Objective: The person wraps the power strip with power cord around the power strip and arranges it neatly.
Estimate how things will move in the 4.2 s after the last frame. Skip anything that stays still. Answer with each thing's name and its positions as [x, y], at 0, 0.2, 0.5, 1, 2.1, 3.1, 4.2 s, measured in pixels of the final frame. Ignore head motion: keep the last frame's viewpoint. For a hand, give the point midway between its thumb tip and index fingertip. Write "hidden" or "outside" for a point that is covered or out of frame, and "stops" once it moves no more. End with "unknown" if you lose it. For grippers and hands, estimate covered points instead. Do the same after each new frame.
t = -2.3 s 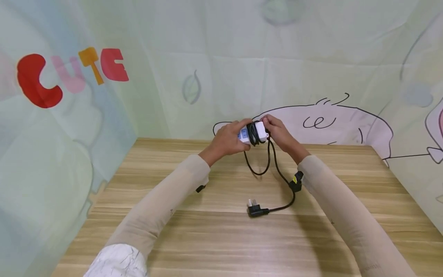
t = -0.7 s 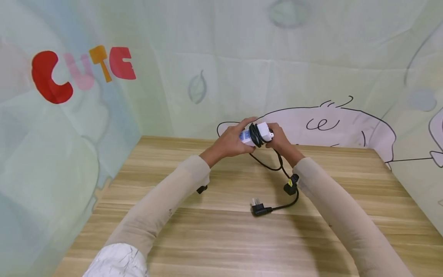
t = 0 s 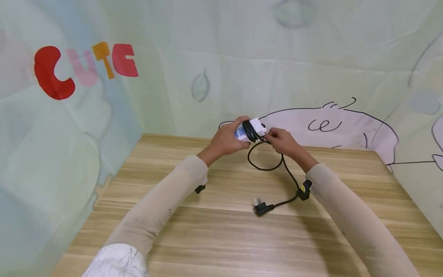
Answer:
white power strip with black cord: [248, 131] [246, 129] [244, 126] [245, 126] [242, 132] [251, 157] [258, 136]
left hand: [241, 132] [239, 130] [237, 128] [237, 127] [228, 136] [237, 156] [245, 140]
right hand: [256, 138] [256, 136] [251, 150] [256, 141] [241, 145] [249, 130] unknown

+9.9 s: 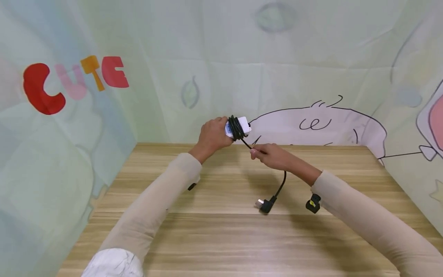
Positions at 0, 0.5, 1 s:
white power strip with black cord: [235, 129] [235, 133] [240, 140]
left hand: [221, 132] [220, 137] [225, 142]
right hand: [242, 154] [246, 148] [246, 141]

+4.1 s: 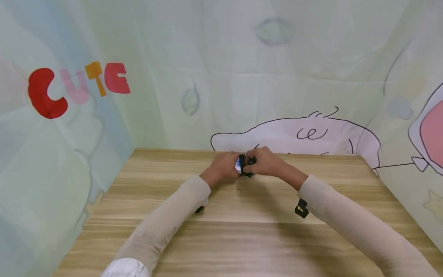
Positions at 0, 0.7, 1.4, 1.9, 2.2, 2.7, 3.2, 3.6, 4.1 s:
left hand: [230, 166] [233, 166] [236, 168] [238, 164] [237, 166] [238, 164] [235, 162] stops
right hand: [237, 167] [238, 160] [237, 157] [239, 157] [239, 157] [239, 154] [239, 156] [239, 156] [239, 152]

